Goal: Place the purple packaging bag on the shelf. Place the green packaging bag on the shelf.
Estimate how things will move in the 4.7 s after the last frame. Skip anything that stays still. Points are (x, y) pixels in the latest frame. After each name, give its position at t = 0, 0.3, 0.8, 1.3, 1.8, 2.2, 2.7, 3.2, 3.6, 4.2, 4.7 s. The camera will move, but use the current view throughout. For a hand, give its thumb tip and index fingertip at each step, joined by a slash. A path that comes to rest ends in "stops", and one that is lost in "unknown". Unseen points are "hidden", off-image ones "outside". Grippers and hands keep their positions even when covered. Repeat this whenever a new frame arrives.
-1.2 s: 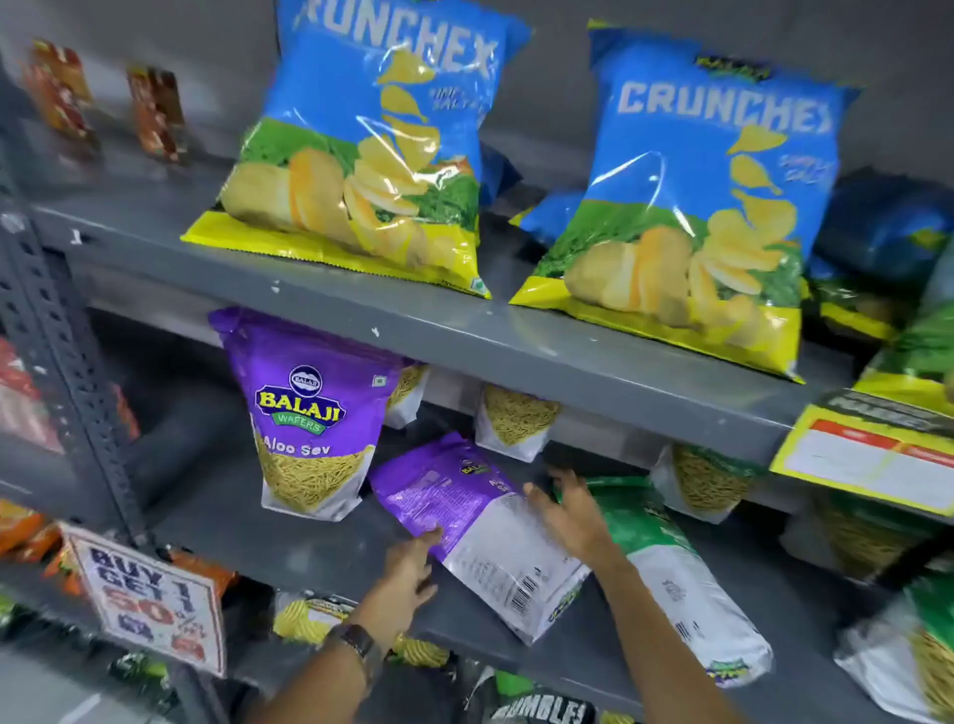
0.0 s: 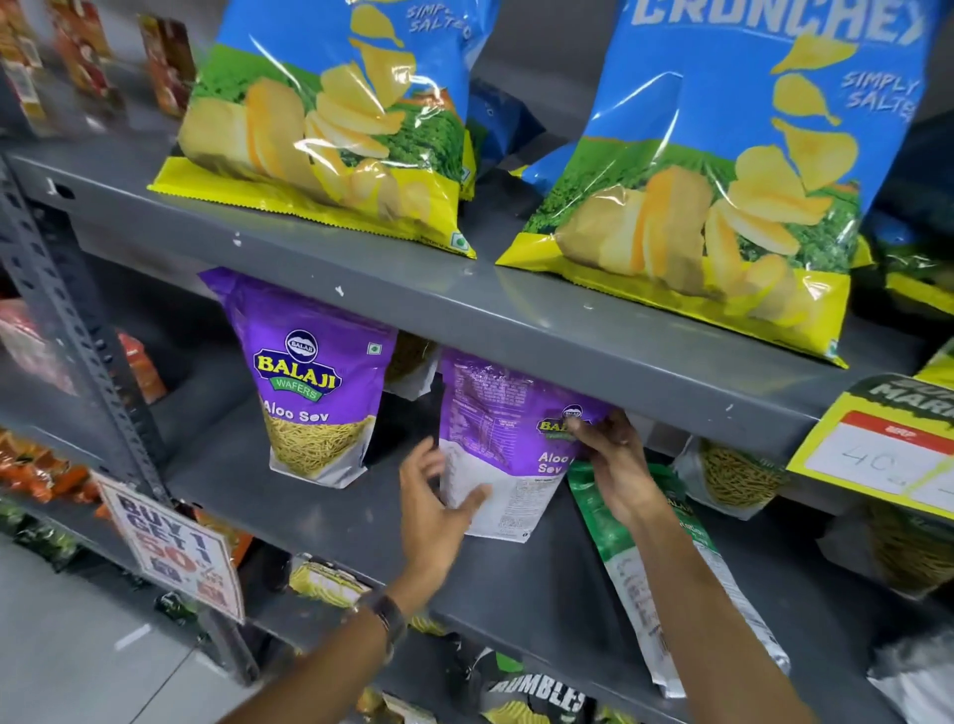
green Balaji Ratlami Sev bag: (656, 582) (656, 582) (656, 582) (656, 582) (656, 582) (685, 583) (810, 579) (856, 587) (900, 607) (848, 595) (827, 586)
left hand: (491, 490)/(438, 439) (560, 539)/(484, 467) (512, 500)/(454, 418) (455, 470)/(444, 433) (448, 494)/(429, 480) (632, 548)/(613, 555) (715, 544)/(680, 503) (761, 574)/(701, 508) (873, 712)/(762, 574) (788, 617)/(732, 523) (728, 577)/(708, 529)
right hand: (561, 427)/(569, 401) (551, 440)/(569, 414) (562, 457)/(596, 422) (520, 478)/(557, 451) (592, 504)/(631, 479) (702, 586)/(704, 603) (787, 602)/(811, 547) (838, 572)/(831, 529) (847, 606)/(867, 562) (858, 606)/(883, 566) (842, 610)/(886, 604)

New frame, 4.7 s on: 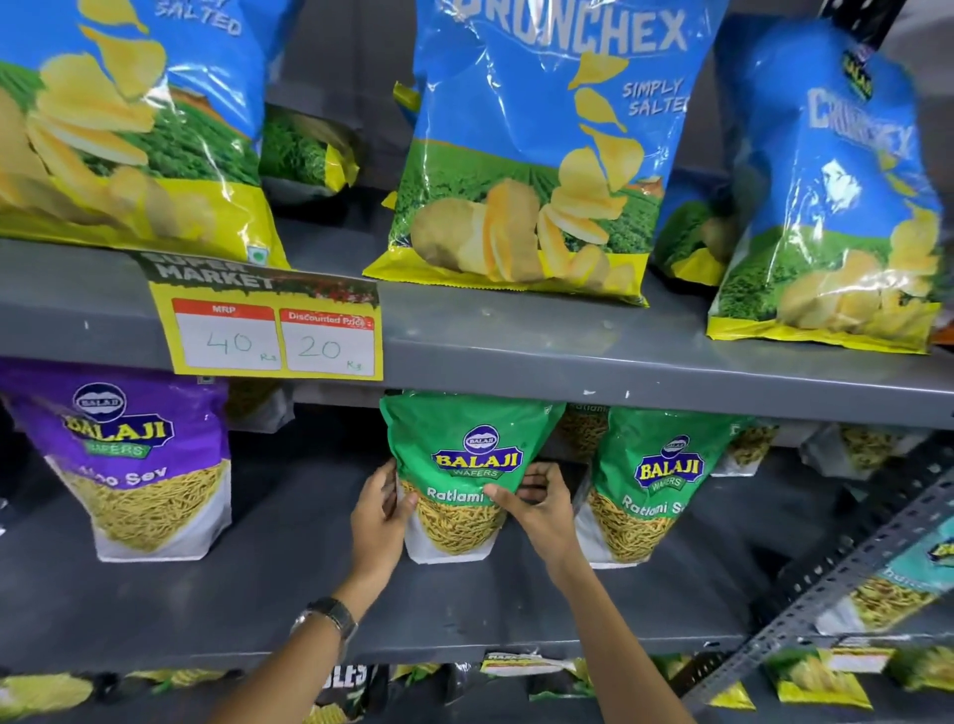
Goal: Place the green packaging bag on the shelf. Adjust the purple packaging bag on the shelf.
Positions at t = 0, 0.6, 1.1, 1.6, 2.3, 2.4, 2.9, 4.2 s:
purple Balaji Aloo Sev bag: (131, 460) (131, 460) (131, 460) (131, 460) (131, 460) (131, 460) (131, 460) (96, 505)
green Balaji Ratlami Sev bag: (464, 475) (465, 471) (465, 471) (465, 471) (491, 506) (495, 513) (505, 531) (505, 531)
green Balaji Ratlami Sev bag: (656, 484) (644, 490) (682, 523) (699, 518) stops
left hand: (414, 498)/(398, 462) (623, 497)/(578, 463) (623, 546)/(609, 516) (468, 540)/(436, 513) (435, 544)/(426, 525) (438, 552)/(428, 536) (355, 557)/(345, 518) outside/(12, 544)
right hand: (487, 490)/(520, 473) (684, 463)/(682, 460) (726, 514)/(716, 513) (579, 549)/(586, 532) (531, 526)/(524, 535) (535, 540)/(527, 542) (444, 608)/(455, 595) (151, 527)/(153, 536)

